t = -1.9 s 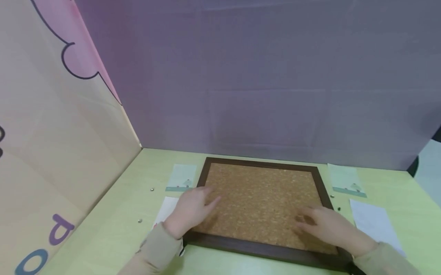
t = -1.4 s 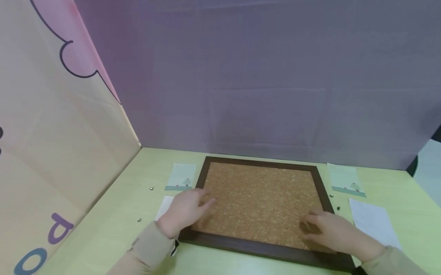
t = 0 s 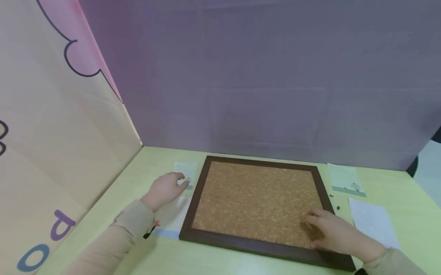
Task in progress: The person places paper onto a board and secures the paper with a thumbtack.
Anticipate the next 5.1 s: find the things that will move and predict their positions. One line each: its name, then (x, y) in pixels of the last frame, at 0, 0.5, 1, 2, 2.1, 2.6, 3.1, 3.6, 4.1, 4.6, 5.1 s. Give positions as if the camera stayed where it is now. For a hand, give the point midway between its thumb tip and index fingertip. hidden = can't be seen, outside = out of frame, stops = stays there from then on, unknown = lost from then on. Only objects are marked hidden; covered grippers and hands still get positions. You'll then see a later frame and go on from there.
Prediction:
left hand: (187, 180) (181, 174) (182, 168) (181, 170) (181, 172) (180, 169) stops

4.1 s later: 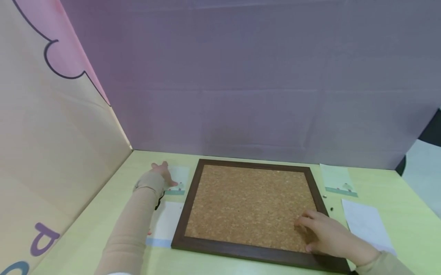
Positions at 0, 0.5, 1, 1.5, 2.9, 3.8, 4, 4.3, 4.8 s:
pale green illustrated note paper: (177, 180) (178, 179) (177, 180) (177, 180) (174, 180) (170, 177) (170, 176) (170, 173) (175, 170)
left hand: (172, 171) (171, 171) (172, 173) (172, 174) (166, 174) (163, 173) (162, 171) (162, 168) (166, 164)

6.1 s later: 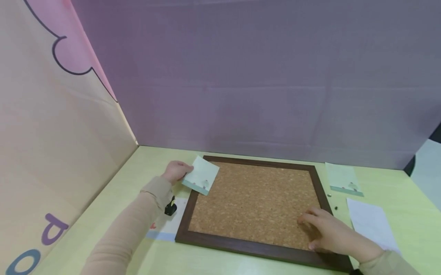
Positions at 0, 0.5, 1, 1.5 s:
pale green illustrated note paper: (201, 175) (204, 177) (210, 176) (215, 174)
left hand: (193, 169) (195, 170) (201, 171) (204, 171)

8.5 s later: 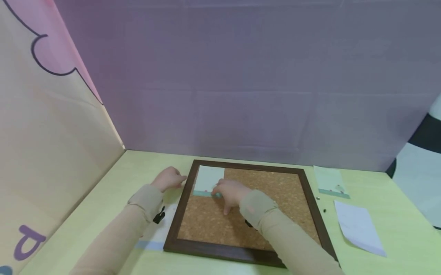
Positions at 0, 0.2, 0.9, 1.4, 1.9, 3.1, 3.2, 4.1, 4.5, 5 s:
left hand: (183, 180) (182, 182) (166, 175) (146, 178) (140, 187) (141, 196) (141, 195) (139, 198) (139, 198) (141, 195)

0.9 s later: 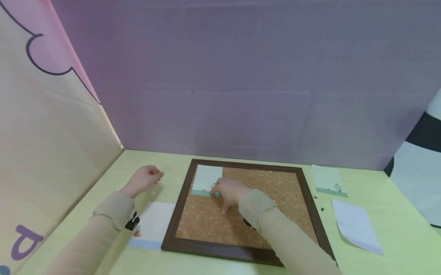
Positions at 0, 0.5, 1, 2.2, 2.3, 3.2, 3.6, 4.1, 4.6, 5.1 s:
small metal thumbtack: hidden (133, 194) (133, 194) (134, 194) (134, 194) (134, 196) (134, 196) (140, 193) (145, 190) (151, 188)
left hand: (164, 175) (144, 178) (138, 186) (139, 195) (139, 195) (137, 198) (137, 198) (139, 195) (142, 192) (154, 187)

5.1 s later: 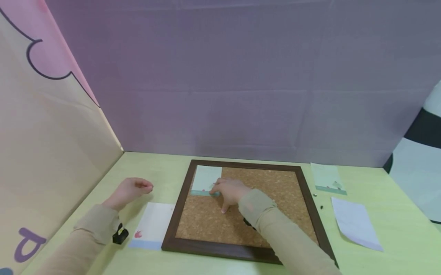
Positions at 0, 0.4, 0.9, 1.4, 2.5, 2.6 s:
small metal thumbtack: (151, 189) (162, 187) (174, 181) (186, 174) (206, 166) (206, 166)
left hand: (154, 188) (163, 187) (177, 179) (188, 172) (209, 163) (210, 163)

